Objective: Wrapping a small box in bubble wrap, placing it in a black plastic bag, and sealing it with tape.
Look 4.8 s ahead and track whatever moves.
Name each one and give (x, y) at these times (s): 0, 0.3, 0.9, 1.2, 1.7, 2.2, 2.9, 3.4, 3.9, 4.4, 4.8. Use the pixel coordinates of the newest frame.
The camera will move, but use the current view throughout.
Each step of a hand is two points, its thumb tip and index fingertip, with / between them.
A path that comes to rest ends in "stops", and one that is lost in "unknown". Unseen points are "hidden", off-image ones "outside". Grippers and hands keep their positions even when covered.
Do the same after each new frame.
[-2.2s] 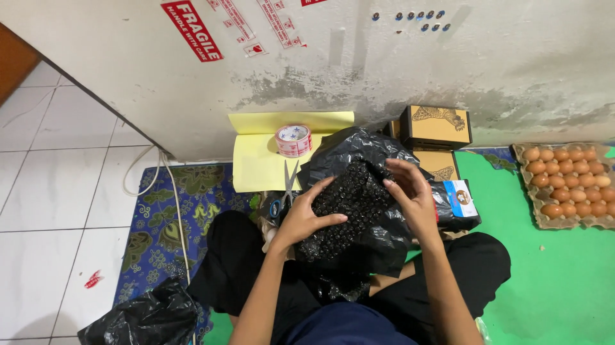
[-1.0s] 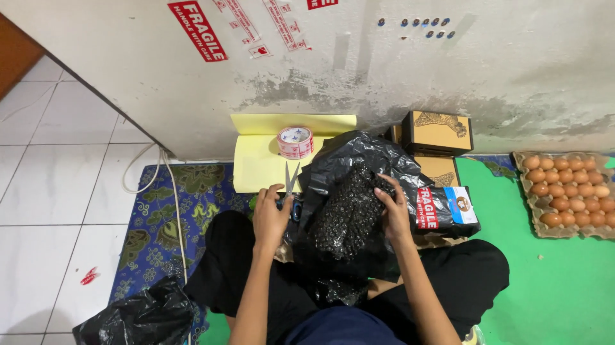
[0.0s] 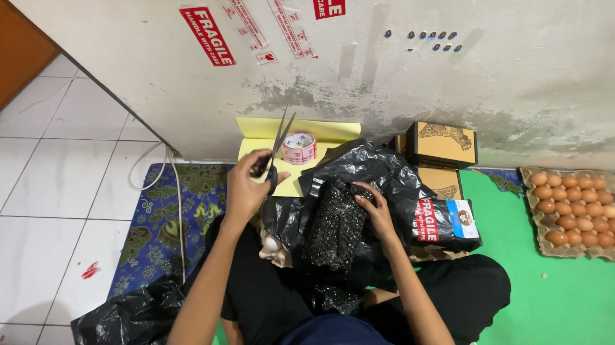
blue-handled scissors: (274, 153) (293, 64) (299, 55) (302, 61) (340, 189) (315, 194) stops
left hand: (287, 173)/(276, 152) (276, 72)/(289, 56) (284, 50)/(295, 42) (285, 68)/(297, 55) (335, 212)/(332, 188) (307, 193)/(307, 188) (346, 45)/(343, 42) (348, 45)/(342, 47) (350, 50)/(344, 52) (354, 48)/(345, 43) (354, 46)/(347, 45)

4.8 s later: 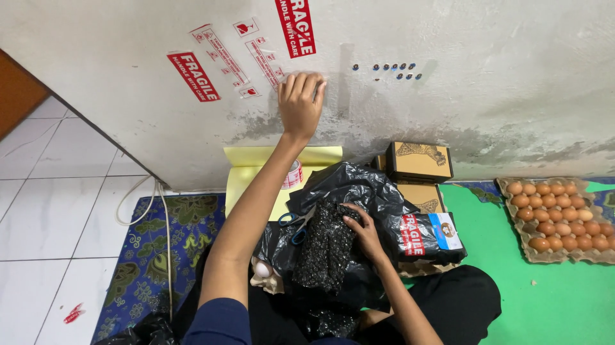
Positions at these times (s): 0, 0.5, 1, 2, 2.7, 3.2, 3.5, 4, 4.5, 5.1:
short strip of clear tape: (324, 91) (325, 90) (324, 91) (324, 97) (322, 98) (325, 92) (325, 93) (324, 100) (324, 104) (324, 108)
left hand: (327, 79)/(321, 79) (330, 80)/(324, 81) (329, 80)/(326, 79) (324, 99)/(323, 100) (311, 114)/(312, 109) (320, 74)/(325, 88) (321, 81)/(324, 87) (325, 98)/(324, 98) (326, 108)/(327, 106) (326, 120)/(328, 116)

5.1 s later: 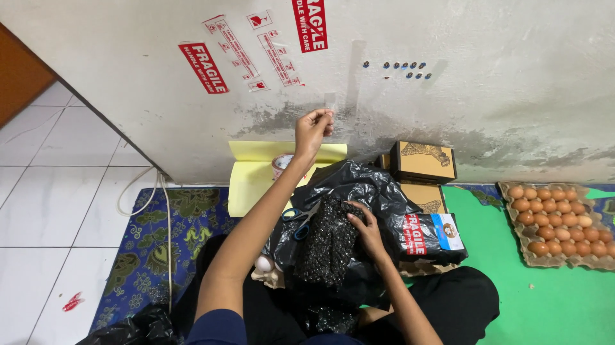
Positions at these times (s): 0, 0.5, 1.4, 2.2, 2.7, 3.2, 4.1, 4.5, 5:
blue-handled scissors: (307, 215) (307, 215) (307, 215) (300, 217) (289, 204) (283, 123) (304, 116) stops
left hand: (330, 116)/(333, 113) (328, 120)/(330, 119) (288, 240)/(285, 231) (297, 232)/(295, 213) (274, 219)/(279, 202) (269, 140)/(278, 126) (290, 131)/(300, 116) (293, 131)/(303, 116) (293, 134)/(304, 120)

